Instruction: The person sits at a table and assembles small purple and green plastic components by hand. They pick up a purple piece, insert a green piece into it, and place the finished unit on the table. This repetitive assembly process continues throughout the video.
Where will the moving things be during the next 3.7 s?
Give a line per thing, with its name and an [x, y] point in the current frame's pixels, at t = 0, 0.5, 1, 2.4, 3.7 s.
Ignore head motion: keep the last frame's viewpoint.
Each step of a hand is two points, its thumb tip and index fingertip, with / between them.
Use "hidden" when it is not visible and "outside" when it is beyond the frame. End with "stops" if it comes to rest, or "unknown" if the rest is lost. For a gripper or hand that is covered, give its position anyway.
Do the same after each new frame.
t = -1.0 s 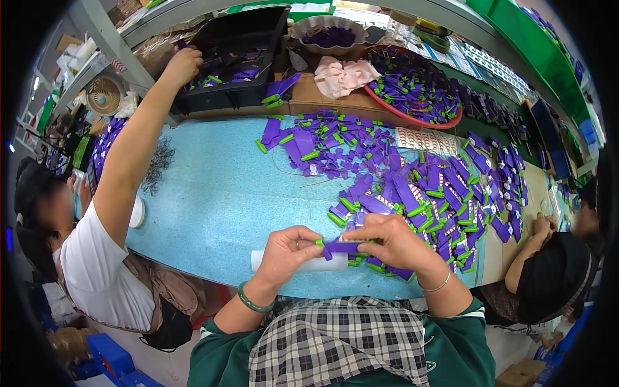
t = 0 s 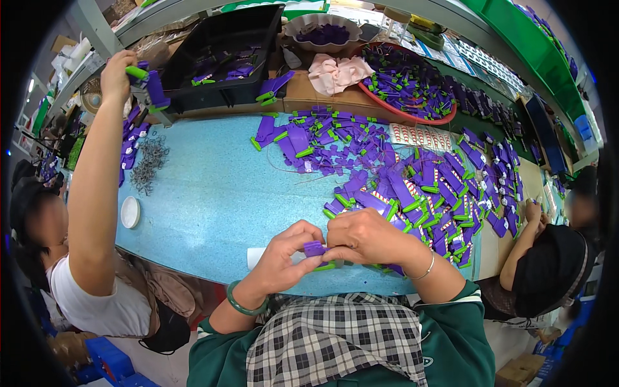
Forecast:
purple and green plastic toy unit: [315, 253] [251, 219] [308, 233] [339, 249] [230, 172]
white backing sheet: [257, 257] [257, 257] [257, 257] [257, 257] [364, 245]
left hand: [320, 260]/[321, 251] [250, 210]/[253, 201] [317, 223]/[322, 220] [347, 243]/[345, 239] [234, 168]/[235, 157]
right hand: [331, 256]/[337, 246] [343, 188]/[344, 185] [335, 226]/[331, 223] [344, 230]/[348, 227] [390, 259]/[381, 252]

